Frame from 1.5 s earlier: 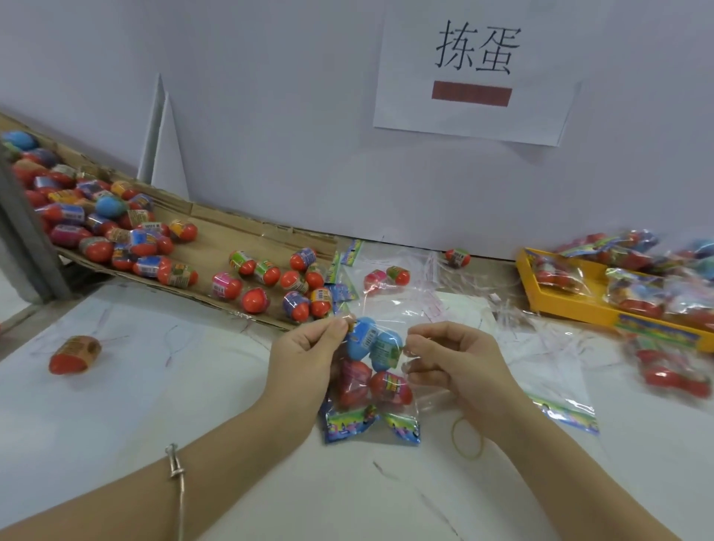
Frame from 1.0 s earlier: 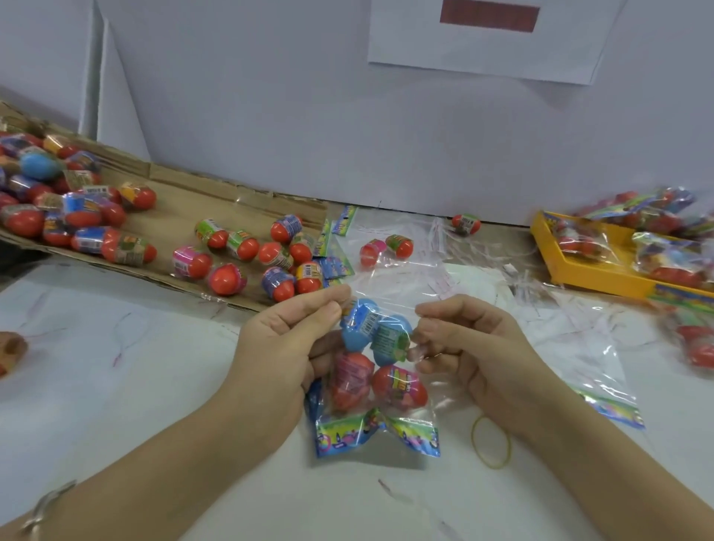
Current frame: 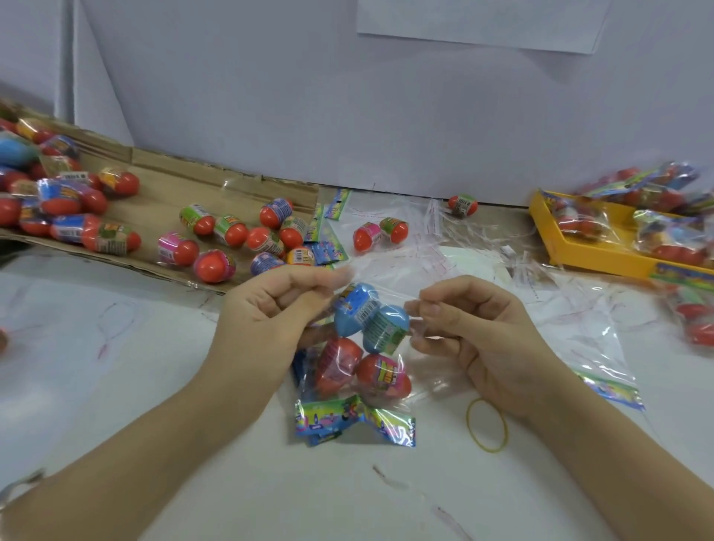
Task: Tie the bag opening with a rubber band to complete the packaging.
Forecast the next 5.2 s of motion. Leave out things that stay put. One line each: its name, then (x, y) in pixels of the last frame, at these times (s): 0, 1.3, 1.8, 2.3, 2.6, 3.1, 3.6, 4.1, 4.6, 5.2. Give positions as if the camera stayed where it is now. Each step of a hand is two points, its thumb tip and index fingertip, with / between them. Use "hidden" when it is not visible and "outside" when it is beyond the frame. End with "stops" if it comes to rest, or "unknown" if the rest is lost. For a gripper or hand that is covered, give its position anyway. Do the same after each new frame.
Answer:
clear bag of two blue and two red toy eggs: (360, 359) (400, 346) (399, 362) (393, 364) (395, 369) (403, 380) (407, 387) (401, 380) (402, 370) (364, 299)
left hand: (327, 292)/(351, 277) (306, 317)/(327, 348) (331, 287)/(324, 293) (352, 311)/(365, 310) (341, 326)/(339, 339) (330, 336)/(349, 359) (346, 354)/(361, 355) (381, 375)/(349, 346) (378, 370)/(351, 336) (313, 240)/(386, 304)
right hand: (431, 318)/(423, 303) (448, 304)/(460, 318) (442, 311)/(450, 325) (435, 310)/(449, 327) (448, 313)/(452, 325) (433, 318)/(445, 333) (435, 325)/(440, 339) (445, 314)/(436, 313) (446, 341)/(418, 315) (425, 316)/(409, 323)

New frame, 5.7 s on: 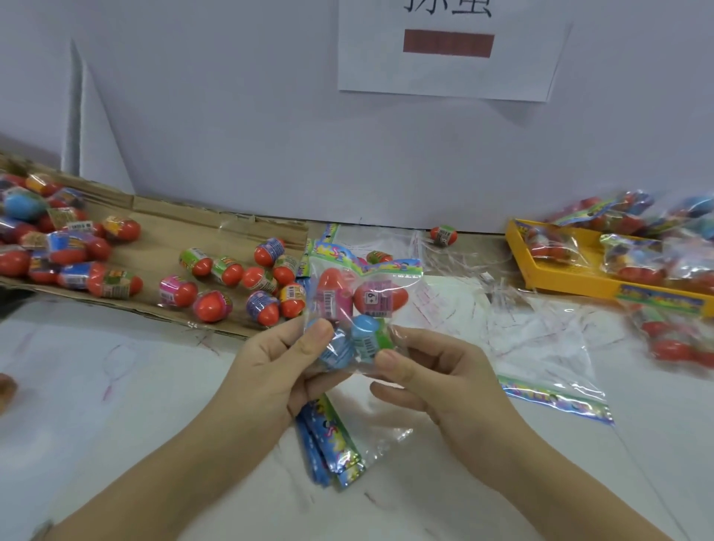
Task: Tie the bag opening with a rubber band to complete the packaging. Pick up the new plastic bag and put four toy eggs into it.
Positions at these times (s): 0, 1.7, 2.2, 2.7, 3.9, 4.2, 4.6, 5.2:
clear bag of two blue and two red toy eggs: (357, 310) outside hidden hidden hidden hidden hidden hidden
clear plastic bag with colorful header: (374, 418) (374, 418) (375, 361) (332, 262) (295, 384) (238, 382) (245, 369) (263, 368)
red toy egg with orange label: (292, 300) (292, 300) (292, 300) (292, 300) (292, 300) (331, 282) (376, 261) (322, 280)
right hand: (384, 369)/(366, 332) (465, 326)/(463, 282) (389, 347)/(390, 340) (364, 354)/(385, 297) (350, 273)/(338, 279) unknown

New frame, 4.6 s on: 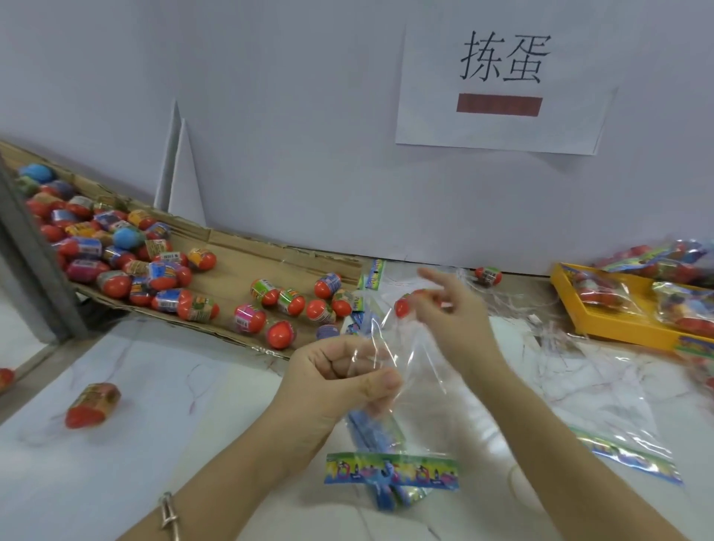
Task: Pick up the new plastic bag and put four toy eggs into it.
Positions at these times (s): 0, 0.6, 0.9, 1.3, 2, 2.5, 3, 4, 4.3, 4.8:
clear plastic bag with colorful header: (393, 402) (389, 396) (382, 396) (376, 396) (363, 350) (353, 339) (321, 318) (373, 320) (377, 325) (381, 326)
red toy egg with orange label: (430, 301) (388, 318) (371, 335) (366, 357) (347, 352) (341, 357) (315, 348) (346, 346) (353, 350) (355, 351)
red toy egg with blue label: (328, 332) hidden hidden hidden hidden hidden hidden (421, 232) (409, 253) (390, 297)
left hand: (413, 395)/(401, 360) (401, 380)/(400, 367) (393, 361)/(395, 340) (391, 365)/(387, 334) (350, 322)/(365, 301) (348, 327)/(363, 324) (336, 317)/(333, 322) (374, 361)/(361, 315) (379, 368)/(371, 321) (386, 371)/(372, 319)
right hand: (405, 295)/(405, 270) (383, 324)/(393, 295) (370, 322)/(375, 319) (365, 325)/(364, 357) (353, 358)/(356, 332) (358, 346)/(353, 333) (402, 303)/(398, 285) (419, 234)/(422, 198) (398, 261)/(402, 224) (386, 293)/(385, 268)

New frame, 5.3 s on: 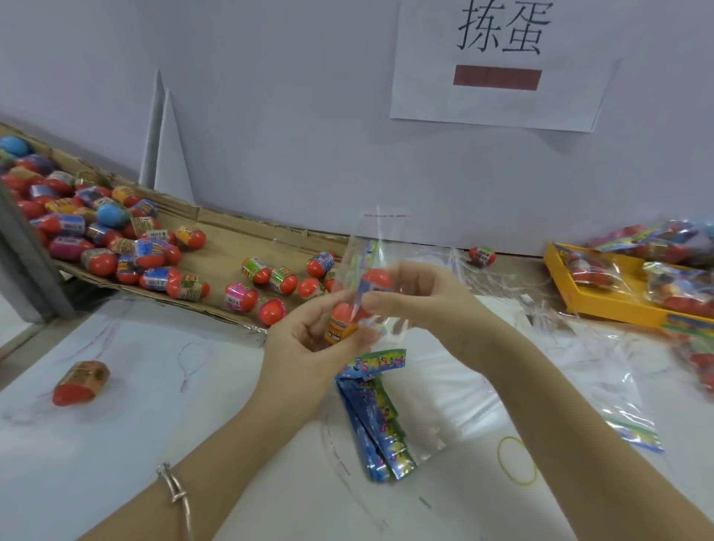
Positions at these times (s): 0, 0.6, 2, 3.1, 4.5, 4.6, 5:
clear plastic bag with colorful header: (374, 299) (358, 293) (336, 287) (361, 299) (351, 301) (350, 302) (342, 307)
red toy egg with orange label: (343, 322) (332, 315) (314, 314) (338, 329) (321, 323) (321, 324) (330, 342)
red toy egg with blue label: (371, 292) (366, 297) (352, 309) (371, 325) (363, 327) stops
red toy egg with brown barcode label: (311, 289) (311, 289) hidden (370, 217) (331, 280) (328, 281) (313, 282)
thin clear adhesive backing strip: (385, 215) (356, 206) (346, 201) hidden (366, 215) (362, 218) (354, 220)
left hand: (375, 334)/(365, 289) (368, 323)/(361, 288) (357, 316)/(355, 309) (382, 352)/(363, 284) (363, 317)/(361, 297) (361, 317)/(363, 296) (341, 299)/(353, 290)
right hand: (352, 308)/(354, 287) (369, 275)/(359, 274) (358, 308)/(341, 282) (362, 217)/(364, 197) (342, 292)/(349, 295) (340, 288)/(346, 295) (333, 283)/(331, 282)

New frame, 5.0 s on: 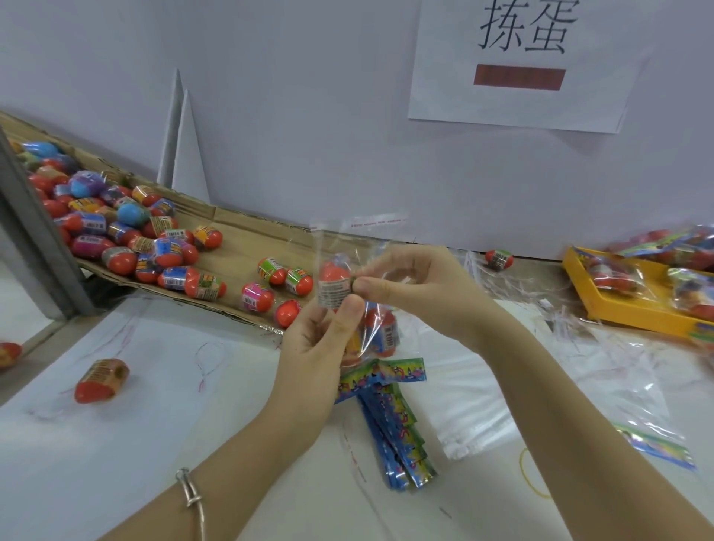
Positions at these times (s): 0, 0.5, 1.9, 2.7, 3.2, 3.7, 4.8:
clear plastic bag with colorful header: (363, 310) (321, 288) (351, 310) (362, 321) (362, 319) (356, 313) (348, 327)
red toy egg with orange label: (351, 346) (310, 321) (340, 349) (338, 336) (347, 355) (343, 344) (336, 359)
red toy egg with blue label: (383, 332) (339, 307) (368, 337) (373, 344) (372, 340) (368, 336) (366, 348)
red toy egg with brown barcode label: (335, 284) (286, 273) (336, 291) (350, 301) (344, 294) (333, 290) (318, 306)
red toy egg with green-brown label: hidden hidden (412, 202) (376, 261) (376, 279) (371, 289) (354, 300)
thin clear adhesive backing strip: (377, 222) (313, 201) hidden hidden hidden (370, 224) (344, 235)
left hand: (363, 303)/(374, 294) (319, 269)/(324, 280) (367, 308)/(370, 306) (377, 318)/(377, 308) (370, 310)/(373, 305) (362, 302)/(369, 291) (364, 309)/(362, 286)
right hand: (355, 286)/(351, 285) (371, 250)/(360, 249) (405, 209)/(378, 156) (371, 266)/(339, 250) (373, 267)/(363, 261) (362, 293)/(372, 218) (362, 279)/(357, 268)

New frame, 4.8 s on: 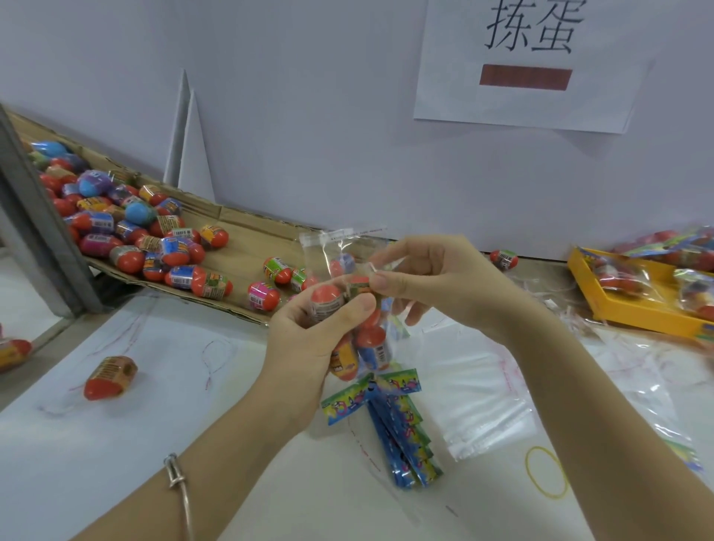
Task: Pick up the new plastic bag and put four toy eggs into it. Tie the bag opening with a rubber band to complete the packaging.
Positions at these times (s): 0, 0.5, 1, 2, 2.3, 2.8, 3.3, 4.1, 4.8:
clear plastic bag with colorful header: (355, 326) (383, 347) (380, 351) (382, 360) (376, 357) (376, 358) (369, 357) (358, 353) (364, 349)
red toy egg with orange label: (344, 357) (371, 383) (371, 389) (368, 389) (357, 381) (358, 388) (352, 382) (345, 381) (349, 374)
red toy egg with blue label: (373, 347) (402, 374) (399, 379) (397, 384) (389, 380) (390, 385) (384, 377) (377, 374) (381, 370)
red toy egg with brown barcode label: (326, 305) (361, 319) (362, 323) (375, 341) (368, 340) (366, 346) (352, 338) (343, 337) (353, 332)
red toy egg with green-brown label: (361, 299) (403, 335) (406, 340) (406, 342) (400, 340) (397, 338) (383, 331) (372, 329) (385, 330)
thin clear adhesive backing strip: (351, 234) hidden hidden hidden hidden (385, 266) (442, 261) hidden hidden
left hand: (371, 307)/(369, 285) (403, 313)/(385, 265) (400, 314)/(370, 243) (375, 292)/(386, 262) (353, 290)/(360, 280) (333, 290)/(350, 291) (311, 291)/(329, 286) (307, 291)/(318, 289) (314, 286)/(323, 283)
right hand: (370, 277)/(364, 267) (355, 257)/(346, 255) (355, 251)/(353, 256) (379, 243)/(379, 261) (369, 252)/(372, 266) (406, 233)/(406, 243) (470, 253)/(468, 262) (528, 274)/(484, 281) (363, 322)/(359, 318)

